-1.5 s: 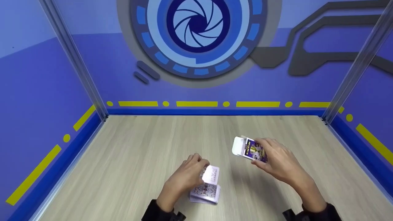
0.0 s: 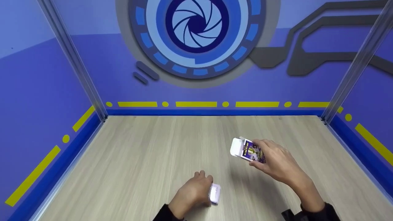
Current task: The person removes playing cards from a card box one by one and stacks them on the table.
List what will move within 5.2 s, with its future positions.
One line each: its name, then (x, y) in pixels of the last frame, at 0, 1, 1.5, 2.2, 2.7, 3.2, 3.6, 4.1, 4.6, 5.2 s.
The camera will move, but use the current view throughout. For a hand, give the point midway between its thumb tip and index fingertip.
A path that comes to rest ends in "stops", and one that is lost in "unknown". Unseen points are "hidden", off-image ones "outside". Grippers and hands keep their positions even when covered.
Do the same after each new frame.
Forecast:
purple card box: (252, 151) (248, 152) (241, 156) (234, 162) (230, 165) (230, 165) (233, 162) (237, 160) (237, 161) (249, 150)
pink-backed playing card: hidden hidden hidden hidden hidden hidden (215, 161) (214, 159) (215, 161) (209, 168)
left hand: (211, 197) (212, 165) (220, 157) (221, 159) (220, 164) (219, 164) (216, 158) (217, 161) (219, 163) (208, 169)
right hand: (253, 155) (250, 156) (242, 159) (234, 164) (230, 167) (230, 168) (233, 165) (236, 163) (237, 163) (251, 153)

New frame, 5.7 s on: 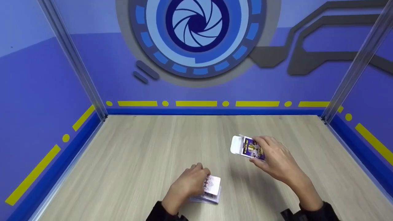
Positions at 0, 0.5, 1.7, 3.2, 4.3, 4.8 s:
purple card box: (252, 148) (251, 149) (249, 150) (233, 163) (236, 160) (238, 159)
left hand: (207, 187) (206, 189) (211, 189) (221, 161) (215, 151) (217, 159)
right hand: (253, 152) (252, 152) (251, 154) (233, 166) (236, 163) (237, 162)

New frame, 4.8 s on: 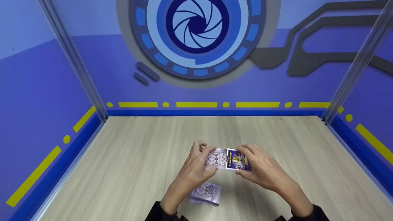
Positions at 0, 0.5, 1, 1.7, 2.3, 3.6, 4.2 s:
purple card box: (238, 160) (240, 160) (250, 150) (250, 150) (250, 150) (245, 151) (234, 159)
pink-backed playing card: (216, 159) (216, 159) (209, 166) (211, 191) (212, 193) (207, 192) (207, 192)
left hand: (218, 160) (216, 161) (209, 167) (207, 192) (205, 195) (210, 152) (218, 158)
right hand: (237, 163) (239, 162) (251, 154) (251, 154) (251, 153) (246, 154) (234, 162)

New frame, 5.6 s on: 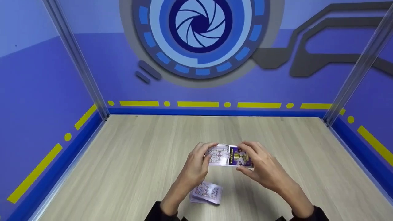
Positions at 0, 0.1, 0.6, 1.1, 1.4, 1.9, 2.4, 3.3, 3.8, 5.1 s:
purple card box: (240, 157) (242, 156) (240, 158) (251, 149) (259, 145) (259, 145) (259, 146) (258, 146) (258, 147) (240, 159)
pink-backed playing card: (217, 155) (218, 154) (217, 157) (209, 156) (208, 163) (213, 182) (215, 191) (215, 193) (209, 192) (209, 192)
left hand: (215, 152) (214, 152) (219, 160) (212, 159) (210, 164) (212, 184) (213, 191) (211, 195) (214, 186) (226, 161)
right hand: (239, 160) (241, 158) (239, 160) (252, 152) (260, 149) (261, 149) (260, 150) (258, 151) (259, 151) (239, 162)

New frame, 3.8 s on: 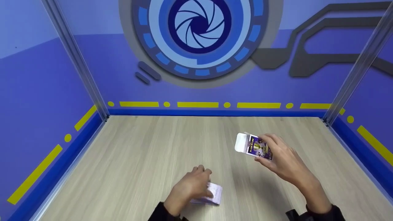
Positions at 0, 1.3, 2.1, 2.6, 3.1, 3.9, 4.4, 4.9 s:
purple card box: (257, 147) (239, 160) (235, 163) (236, 161) (241, 157) (243, 155) (253, 151) (259, 148)
pink-backed playing card: hidden hidden hidden (218, 160) (216, 155) (216, 155) (209, 158) (208, 165)
left hand: (214, 186) (225, 161) (223, 161) (220, 157) (214, 152) (217, 157) (212, 159) (209, 166)
right hand: (258, 151) (239, 162) (234, 165) (236, 164) (239, 160) (243, 159) (252, 154) (258, 151)

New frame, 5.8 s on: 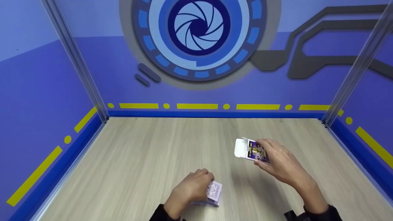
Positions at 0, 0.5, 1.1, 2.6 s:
purple card box: (257, 152) (257, 152) (257, 152) (248, 177)
left hand: (210, 191) (210, 195) (211, 198) (186, 153)
right hand: (256, 154) (256, 155) (256, 155) (253, 182)

